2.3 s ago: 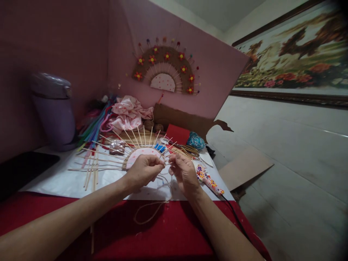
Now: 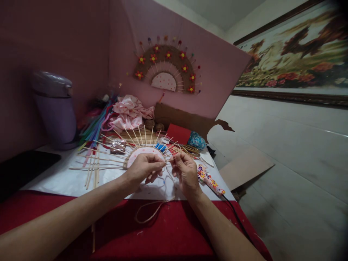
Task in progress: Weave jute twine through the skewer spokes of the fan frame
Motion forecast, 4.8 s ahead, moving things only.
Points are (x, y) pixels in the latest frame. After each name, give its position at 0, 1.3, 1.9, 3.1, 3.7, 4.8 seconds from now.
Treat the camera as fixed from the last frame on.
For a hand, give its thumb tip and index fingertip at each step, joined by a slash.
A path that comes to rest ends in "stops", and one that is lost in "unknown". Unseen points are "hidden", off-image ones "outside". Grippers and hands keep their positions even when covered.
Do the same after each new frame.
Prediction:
left hand: (168, 162)/(163, 169) (165, 165)/(163, 171) (170, 164)/(165, 172) (170, 164)/(166, 172) (171, 164)/(165, 173) (165, 156)/(162, 165)
right hand: (176, 155)/(175, 159) (169, 160)/(169, 165) (168, 160)/(170, 165) (169, 159)/(170, 165) (168, 160)/(170, 165) (177, 159)/(176, 163)

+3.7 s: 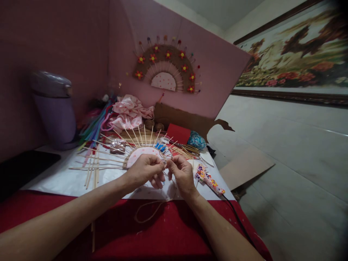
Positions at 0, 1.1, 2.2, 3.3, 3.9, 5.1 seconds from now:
left hand: (170, 164)/(164, 172) (164, 155)/(162, 164) (168, 170)/(168, 168) (164, 172)/(169, 170) (169, 178)/(168, 180) (171, 167)/(168, 157)
right hand: (167, 160)/(169, 165) (177, 159)/(175, 163) (172, 159)/(171, 164) (172, 159)/(172, 164) (185, 152)/(182, 157) (171, 158)/(172, 159)

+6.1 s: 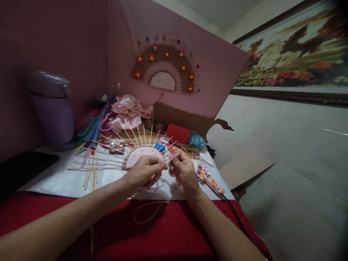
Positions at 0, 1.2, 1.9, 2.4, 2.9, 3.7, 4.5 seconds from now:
left hand: (168, 164)/(166, 171) (168, 166)/(164, 173) (165, 169)/(167, 172) (169, 164)/(166, 172) (165, 159)/(162, 164) (162, 151)/(159, 160) (165, 162)/(163, 169)

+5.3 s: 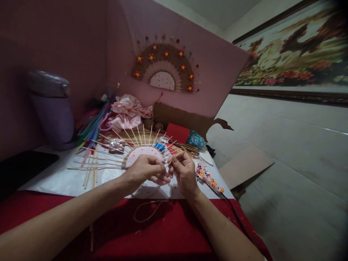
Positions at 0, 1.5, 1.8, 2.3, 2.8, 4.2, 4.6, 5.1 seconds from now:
left hand: (167, 169)/(165, 172) (168, 159)/(163, 168) (169, 164)/(167, 172) (169, 168)/(163, 170) (168, 166)/(164, 171) (166, 167)/(163, 170) (169, 165)/(165, 172) (169, 160)/(163, 172)

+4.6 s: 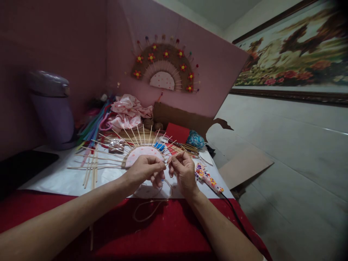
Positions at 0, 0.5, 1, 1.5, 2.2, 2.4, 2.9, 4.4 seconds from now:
right hand: (172, 156)/(175, 160) (171, 156)/(174, 161) (171, 157)/(174, 161) (170, 158)/(173, 161) (170, 158)/(173, 162) (170, 157)/(173, 161) (170, 157)/(173, 161) (166, 158)/(167, 162)

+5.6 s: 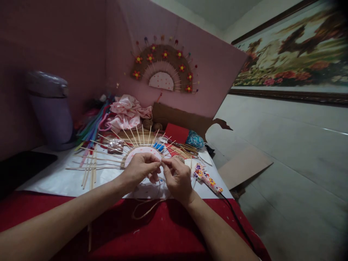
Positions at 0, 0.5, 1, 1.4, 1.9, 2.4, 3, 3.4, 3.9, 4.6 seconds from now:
right hand: (164, 164)/(159, 163) (164, 166)/(159, 167) (166, 164)/(160, 163) (164, 167)/(160, 168) (163, 165)/(160, 166) (171, 155)/(170, 159) (165, 161)/(165, 162) (163, 165)/(157, 164) (162, 166)/(160, 167) (162, 170)/(164, 183)

